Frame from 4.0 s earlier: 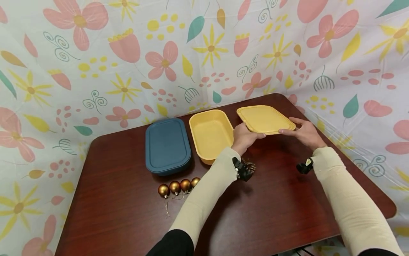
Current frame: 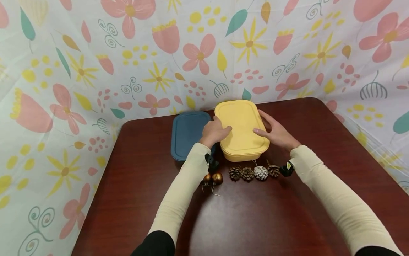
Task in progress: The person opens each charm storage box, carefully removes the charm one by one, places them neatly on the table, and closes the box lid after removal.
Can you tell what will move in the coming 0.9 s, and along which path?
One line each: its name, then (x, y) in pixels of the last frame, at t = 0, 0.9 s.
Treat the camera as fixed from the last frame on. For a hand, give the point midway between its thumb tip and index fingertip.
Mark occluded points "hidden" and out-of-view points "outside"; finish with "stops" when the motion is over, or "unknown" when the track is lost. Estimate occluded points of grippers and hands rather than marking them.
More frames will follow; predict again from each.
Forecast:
left hand: (229, 120) (235, 132)

